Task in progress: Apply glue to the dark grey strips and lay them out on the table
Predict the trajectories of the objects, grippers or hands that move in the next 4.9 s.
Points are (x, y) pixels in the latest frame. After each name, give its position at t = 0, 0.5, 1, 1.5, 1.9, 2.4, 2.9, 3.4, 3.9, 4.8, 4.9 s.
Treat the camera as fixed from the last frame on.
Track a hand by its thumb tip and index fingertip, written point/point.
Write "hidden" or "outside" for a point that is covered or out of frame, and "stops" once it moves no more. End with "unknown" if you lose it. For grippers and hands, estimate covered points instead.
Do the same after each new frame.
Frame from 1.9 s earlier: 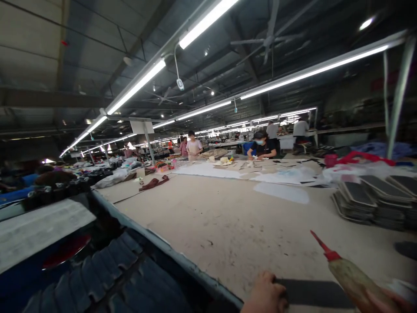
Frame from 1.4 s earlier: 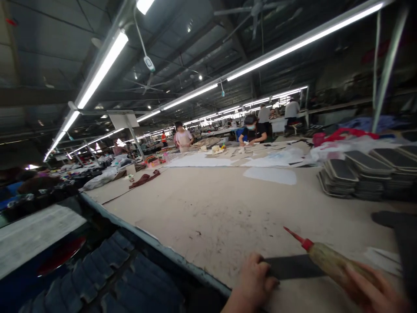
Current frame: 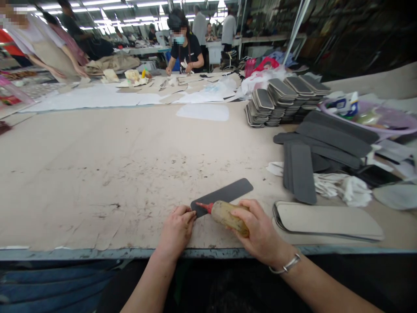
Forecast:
glue bottle with red nozzle: (227, 216) (221, 217) (232, 212) (260, 199) (272, 193) (237, 216) (224, 222) (242, 221) (277, 199) (276, 193) (278, 192)
right hand: (238, 225)/(231, 213) (233, 227)/(225, 218) (242, 222)/(233, 211) (265, 207)/(264, 196) (274, 199)/(278, 187) (242, 224)/(245, 210) (230, 229)/(229, 215) (246, 230)/(245, 216) (280, 205)/(283, 194) (278, 198)/(283, 188) (280, 196)/(285, 187)

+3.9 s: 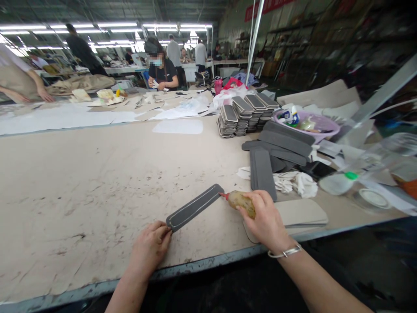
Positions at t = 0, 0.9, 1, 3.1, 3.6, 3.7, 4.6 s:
glue bottle with red nozzle: (240, 203) (239, 197) (241, 196) hidden hidden hidden (330, 165)
dark grey strip: (195, 207) (195, 207) (195, 207) (130, 163) (136, 158) (133, 162) (133, 162)
left hand: (170, 230)/(171, 233) (171, 231)/(171, 232) (171, 231)/(171, 231) (137, 169)/(131, 167) (126, 168)/(126, 164) (149, 166)/(149, 161) (272, 190)/(265, 183)

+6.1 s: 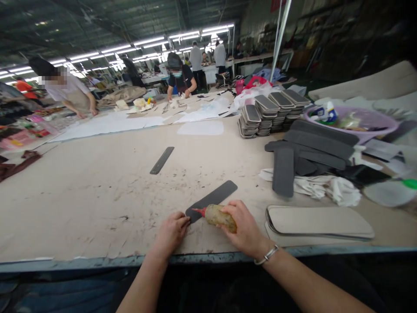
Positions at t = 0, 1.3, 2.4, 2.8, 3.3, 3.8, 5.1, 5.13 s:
glue bottle with red nozzle: (218, 217) (247, 191) (228, 216) (251, 195) (239, 200) (249, 185) (255, 192) (255, 193)
right hand: (222, 224)/(221, 211) (247, 195)/(250, 186) (231, 224)/(230, 211) (252, 201)/(254, 191) (239, 207)/(240, 195) (249, 189)/(253, 181) (254, 196)/(260, 186) (254, 196)/(259, 187)

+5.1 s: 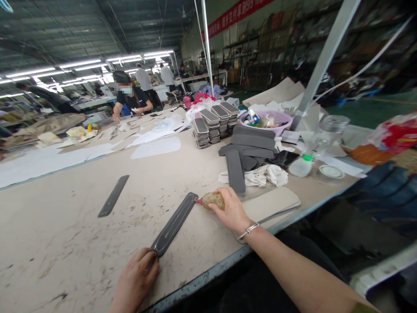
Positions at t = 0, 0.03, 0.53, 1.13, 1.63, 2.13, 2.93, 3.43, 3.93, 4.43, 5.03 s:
glue bottle with red nozzle: (212, 201) (212, 203) (220, 188) (222, 186) (216, 191) (226, 180) (265, 161) (261, 162) (255, 166) (203, 218) (187, 243)
dark grey strip: (175, 223) (175, 223) (158, 203) (125, 175) (132, 188) stops
dark grey strip: (236, 171) (236, 171) (236, 171) (236, 171) (236, 171) (236, 171) (236, 173) (235, 171) (216, 178) (186, 225) (186, 222)
left hand: (157, 259)/(158, 260) (157, 259)/(158, 260) (125, 227)/(124, 229) (118, 185)/(114, 188) (129, 205)/(128, 206) unknown
right hand: (212, 205)/(214, 194) (212, 206)/(214, 195) (225, 186)/(230, 180) (228, 183)/(232, 178) (223, 186)/(226, 182) (236, 177)/(237, 175) (278, 158)/(278, 159) (274, 160)/(274, 161) (268, 164)/(268, 163) (208, 221)/(210, 205) (192, 250)/(188, 236)

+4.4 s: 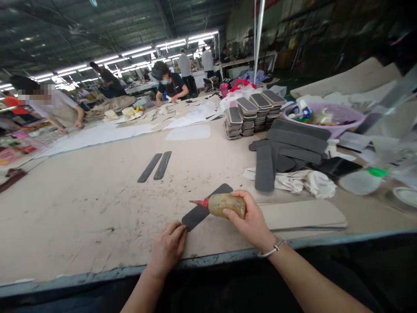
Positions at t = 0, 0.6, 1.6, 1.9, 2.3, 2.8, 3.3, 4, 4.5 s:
glue bottle with red nozzle: (223, 205) (204, 223) (242, 192) (218, 215) (207, 226) (235, 210) (223, 214) (246, 188) (247, 190)
right hand: (228, 210)/(233, 196) (208, 231)/(206, 217) (243, 196)/(246, 187) (221, 219)/(221, 208) (210, 234)/(209, 219) (237, 215)/(238, 203) (227, 221)/(227, 208) (246, 191)/(251, 182) (248, 195)/(251, 185)

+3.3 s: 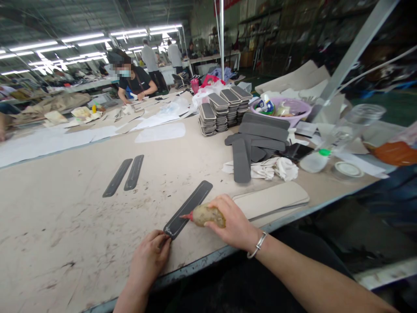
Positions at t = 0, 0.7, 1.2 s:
glue bottle with red nozzle: (206, 216) (226, 184) (227, 186)
right hand: (210, 222)/(209, 208) (227, 187)/(230, 177) (228, 190)/(230, 180)

